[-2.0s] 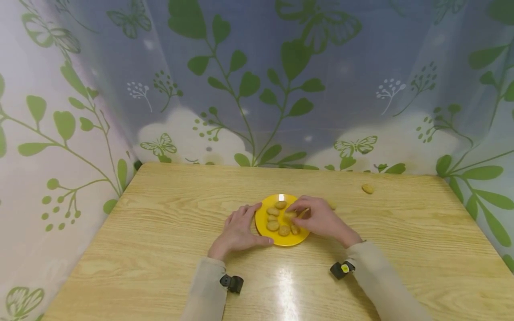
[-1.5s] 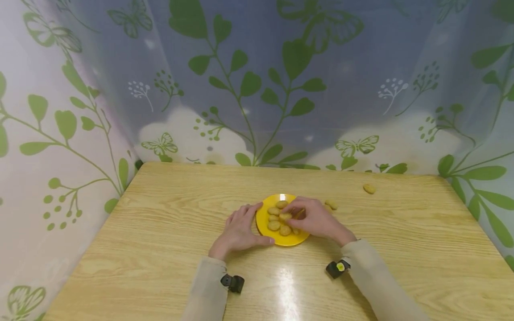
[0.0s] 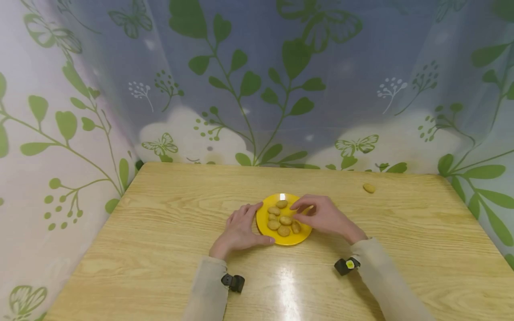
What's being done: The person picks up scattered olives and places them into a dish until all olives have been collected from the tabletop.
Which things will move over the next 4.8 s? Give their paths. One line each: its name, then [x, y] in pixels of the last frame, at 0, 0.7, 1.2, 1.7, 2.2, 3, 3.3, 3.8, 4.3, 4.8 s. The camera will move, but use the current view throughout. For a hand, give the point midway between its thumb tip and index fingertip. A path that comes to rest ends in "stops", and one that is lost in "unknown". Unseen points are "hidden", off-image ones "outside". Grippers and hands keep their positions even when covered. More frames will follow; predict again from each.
yellow-green olive: hidden hidden [326, 210] [326, 210] [326, 211] [326, 215] [327, 215] [328, 213] [324, 212] [316, 211]
right hand: [291, 211] [310, 205] [321, 205] [322, 208] [322, 210] [323, 213] [324, 213] [324, 212] [320, 211] [313, 209]

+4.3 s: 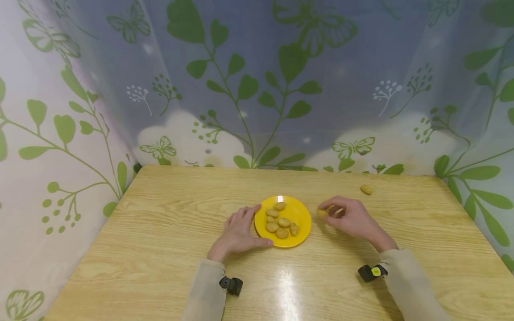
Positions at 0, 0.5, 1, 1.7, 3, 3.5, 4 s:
yellow-green olive: [322, 213] [314, 212] [307, 211] [292, 212] [284, 214] stops
right hand: [318, 212] [310, 210] [303, 210] [288, 212] [281, 213] [283, 213] [293, 208]

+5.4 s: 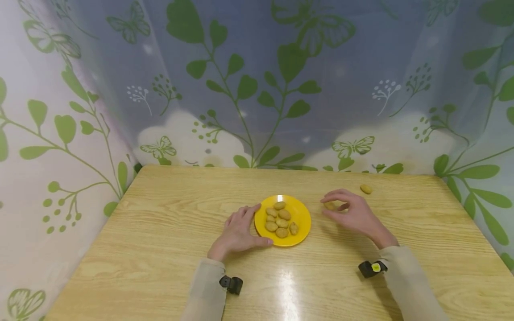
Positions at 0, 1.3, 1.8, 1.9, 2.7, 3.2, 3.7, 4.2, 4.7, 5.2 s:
yellow-green olive: [329, 206] [329, 204] [328, 205] [329, 205] [332, 206] [331, 207] [330, 209] [326, 210] [315, 215] [306, 217]
right hand: [319, 205] [323, 203] [323, 204] [323, 205] [326, 205] [325, 205] [324, 208] [319, 210] [311, 213] [301, 215]

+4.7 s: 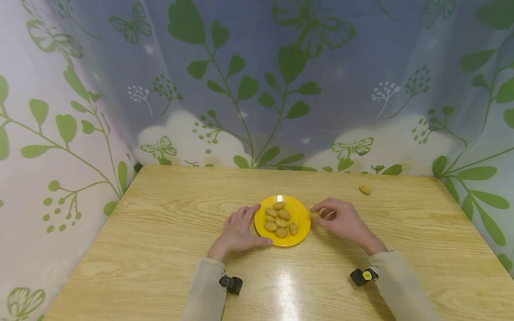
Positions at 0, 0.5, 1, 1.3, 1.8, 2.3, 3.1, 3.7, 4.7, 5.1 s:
yellow-green olive: [315, 215] [306, 217] [300, 217] [297, 217] stops
right hand: [310, 214] [301, 215] [294, 216] [292, 217] [291, 217] [291, 218] [303, 210] [318, 200] [348, 189] [354, 188]

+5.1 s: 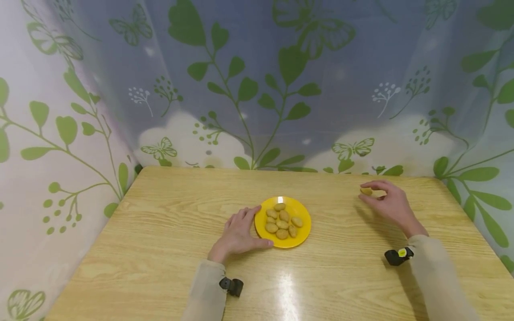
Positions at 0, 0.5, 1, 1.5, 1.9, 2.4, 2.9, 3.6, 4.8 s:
yellow-green olive: [366, 191] [366, 190] [365, 190] [365, 191] [365, 193] [360, 196] [354, 199] [336, 207] [302, 210]
right hand: [355, 189] [357, 189] [357, 189] [356, 190] [355, 192] [352, 194] [346, 199] [330, 207] [296, 210]

